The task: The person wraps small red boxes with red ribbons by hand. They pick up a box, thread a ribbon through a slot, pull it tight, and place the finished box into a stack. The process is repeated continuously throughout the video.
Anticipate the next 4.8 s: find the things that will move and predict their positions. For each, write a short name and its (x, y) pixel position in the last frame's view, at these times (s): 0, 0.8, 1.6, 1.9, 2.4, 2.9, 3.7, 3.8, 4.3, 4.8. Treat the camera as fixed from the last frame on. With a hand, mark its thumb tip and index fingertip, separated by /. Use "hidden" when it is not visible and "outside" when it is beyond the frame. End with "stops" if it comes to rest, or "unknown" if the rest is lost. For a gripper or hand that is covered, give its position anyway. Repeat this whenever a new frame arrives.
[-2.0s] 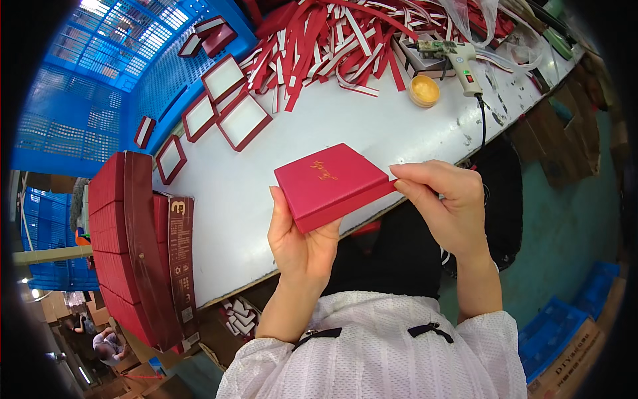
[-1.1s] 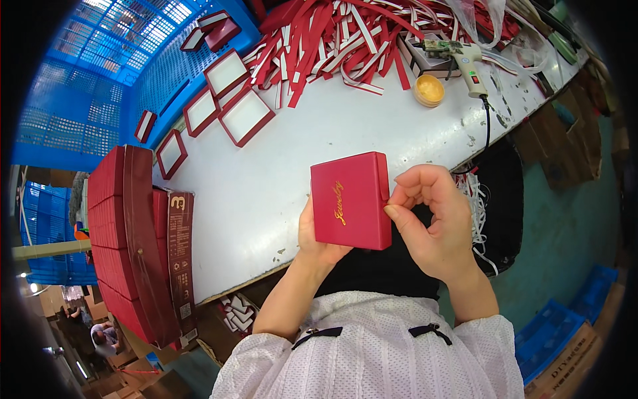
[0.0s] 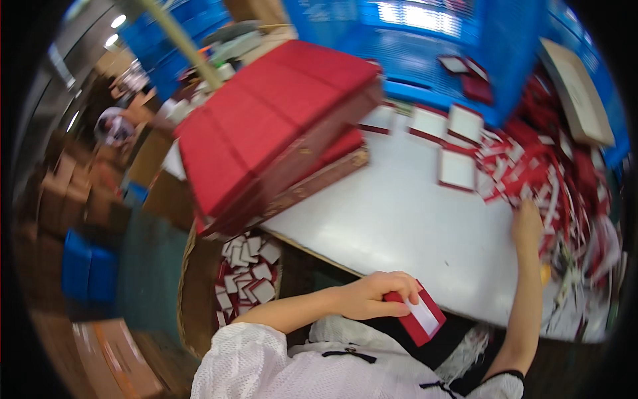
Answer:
red jewelry box lid: (417, 312) (200, 187) (169, 144) (174, 144) (189, 156) hidden hidden hidden hidden hidden
red ribbon strip: hidden (492, 220) (466, 238) (465, 238) (465, 252) (468, 258) (473, 304) (468, 309) (401, 285) (475, 320)
left hand: (404, 312)/(402, 305) (172, 176)/(176, 186) (152, 135)/(159, 134) (160, 133)/(172, 132) (183, 133)/(177, 122) (188, 108)/(194, 96) (472, 305)/(464, 313) (470, 304)/(462, 306) (358, 238)/(370, 237) (467, 324)/(480, 318)
right hand: (521, 209)/(524, 200) (494, 227)/(498, 224) (473, 247)/(475, 242) (472, 250)/(474, 245) (470, 263)/(473, 258) (474, 265)/(471, 263) (472, 320)/(482, 311) (473, 319)/(478, 312) (494, 362)/(496, 355) (481, 327)/(492, 318)

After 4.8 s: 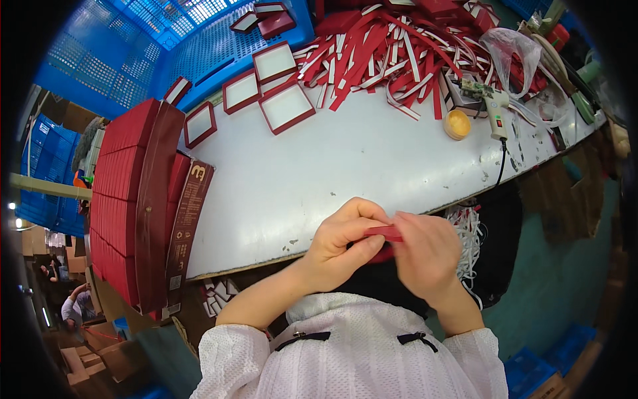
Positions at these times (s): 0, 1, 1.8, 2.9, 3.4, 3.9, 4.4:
red jewelry box lid: (287, 108) (321, 200) (334, 214) (337, 209) (344, 207) (343, 191) (349, 204)
red ribbon strip: (385, 233) (387, 204) (370, 249) (387, 224) (396, 216) (367, 221) (388, 219)
left hand: (376, 245)/(390, 228) (305, 225)/(308, 196) (345, 238)/(335, 209) (287, 211)/(307, 197) (286, 196)/(313, 190) (303, 192)/(331, 179) (290, 199)/(321, 190)
right hand: (402, 234)/(403, 218) (381, 217)/(378, 225) (373, 253)/(385, 264) (393, 225)/(389, 211) (404, 213)/(401, 201) (398, 219)/(397, 205) (409, 210)/(412, 188)

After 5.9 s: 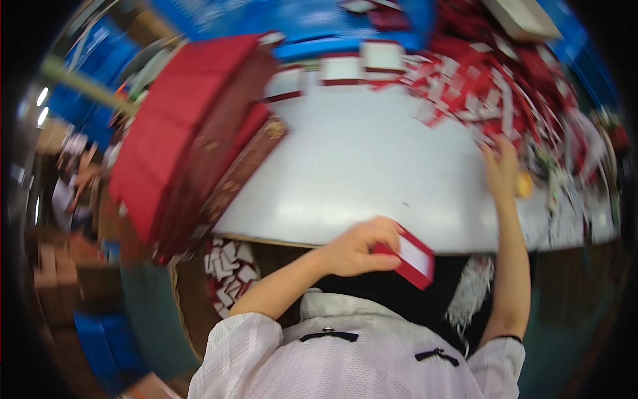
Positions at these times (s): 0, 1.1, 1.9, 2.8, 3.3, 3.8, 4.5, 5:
red jewelry box lid: (284, 84) (284, 84) (284, 84) (284, 84) (284, 84) (287, 81) (439, 255) (445, 230)
red ribbon strip: hidden (456, 146) (466, 246) (398, 219) (452, 254) (493, 358) (497, 228) (448, 269)
left hand: (394, 261)/(392, 255) (113, 208)/(123, 216) (432, 211)/(432, 221) (335, 191)/(344, 188) (432, 253)/(450, 252) (314, 94)/(292, 90) (392, 259)/(414, 239) (433, 259)/(447, 233)
right hand: (486, 146)/(493, 137) (456, 168)/(453, 156) (484, 258)/(489, 250) (516, 278)/(516, 268) (475, 277)/(491, 255) (556, 368)/(543, 370) (468, 245)/(479, 233) (447, 278)/(446, 284)

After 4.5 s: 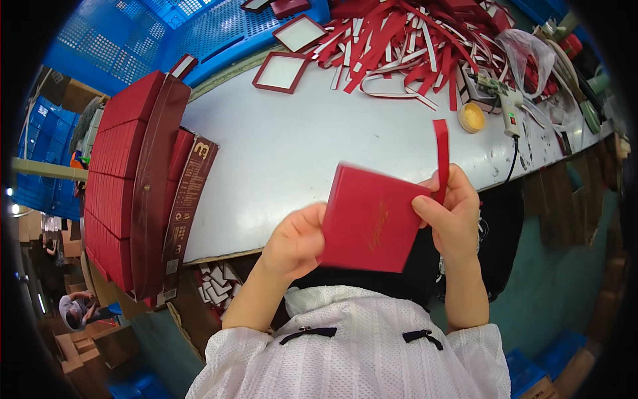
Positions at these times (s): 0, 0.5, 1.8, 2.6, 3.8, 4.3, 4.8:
red jewelry box lid: (371, 219) (371, 191) (355, 187) (358, 198) (367, 194) (381, 172) (370, 171)
red ribbon strip: (442, 170) (398, 231) (415, 204) (412, 215) (412, 205) (403, 203) (398, 199)
left hand: (324, 238)/(347, 210) (376, 225)/(382, 193) (291, 183)/(317, 167) (299, 190)/(320, 180) (306, 179)/(333, 176) (354, 162)/(373, 160) (314, 159)/(339, 155)
right hand: (414, 198)/(424, 181) (401, 241)/(404, 247) (430, 203)/(424, 187) (438, 217)/(432, 202) (421, 200)/(416, 185) (413, 214)/(411, 194) (439, 202)/(439, 186)

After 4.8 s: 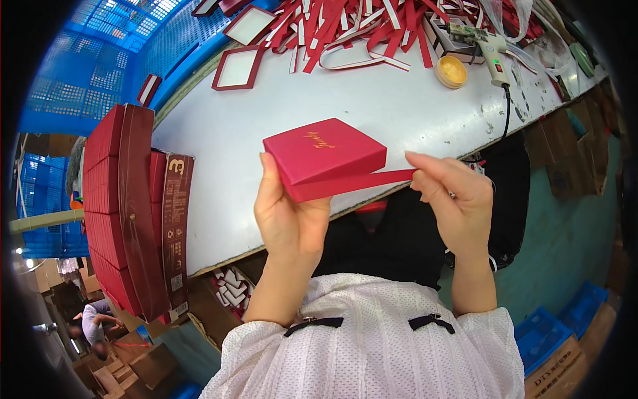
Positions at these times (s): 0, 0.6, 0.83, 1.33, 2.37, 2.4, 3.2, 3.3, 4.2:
red jewelry box lid: (324, 157) (322, 173) (327, 175) (332, 167) (324, 189) (323, 193) (126, 325) (126, 323) hidden
red ribbon strip: (369, 181) (384, 181) (390, 174) (400, 178) (324, 189) (323, 193) hidden hidden hidden
left hand: (264, 156)/(287, 147) (259, 171)/(280, 159) (261, 175)/(284, 164) (280, 168)/(305, 156) (331, 189)/(313, 162) (327, 190)/(314, 169) (119, 345)/(119, 333) (115, 340)/(116, 328) (115, 275)/(108, 280)
right hand: (419, 175)/(415, 156) (414, 172)/(412, 154) (407, 170)/(401, 153) (418, 172)/(425, 134) (335, 167)/(328, 169) (335, 158)/(327, 165) (341, 75)/(328, 67) (338, 80)/(325, 71) (360, 87)/(344, 81)

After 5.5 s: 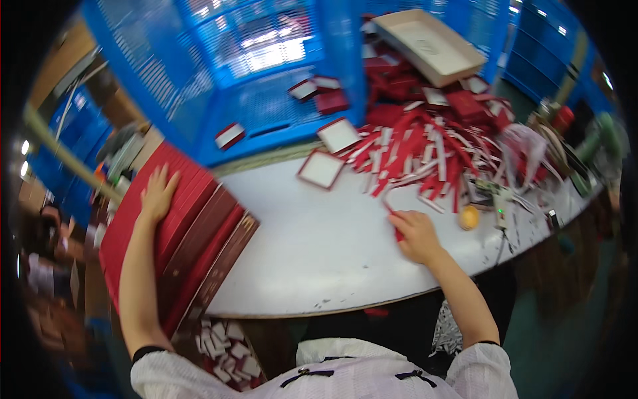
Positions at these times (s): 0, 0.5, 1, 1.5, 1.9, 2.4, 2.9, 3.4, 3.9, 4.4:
red ribbon strip: (395, 219) (388, 214) (394, 210) (394, 210) (394, 210) hidden hidden hidden (362, 235) (405, 282)
cream cardboard tray: (429, 45) (429, 45) (427, 50) (430, 48) (427, 86) (261, 119) (127, 242) (141, 229) (164, 210) (164, 210)
left hand: (177, 178)/(164, 165) (156, 181)/(147, 174) (161, 195)/(153, 182) (171, 219)/(158, 199) (188, 229)/(172, 196) (159, 268)/(126, 248) (123, 308)/(109, 299) (118, 301)/(91, 296) (359, 264)/(366, 249) (386, 264)/(393, 266)
right hand: (403, 235)/(394, 218) (402, 236)/(394, 217) (431, 87)/(436, 83) (441, 78)/(446, 80) (456, 163)/(458, 156) (366, 193)/(364, 188) (190, 203)/(173, 189) (347, 252)/(332, 239) (375, 262)/(380, 265) (410, 299)/(409, 299)

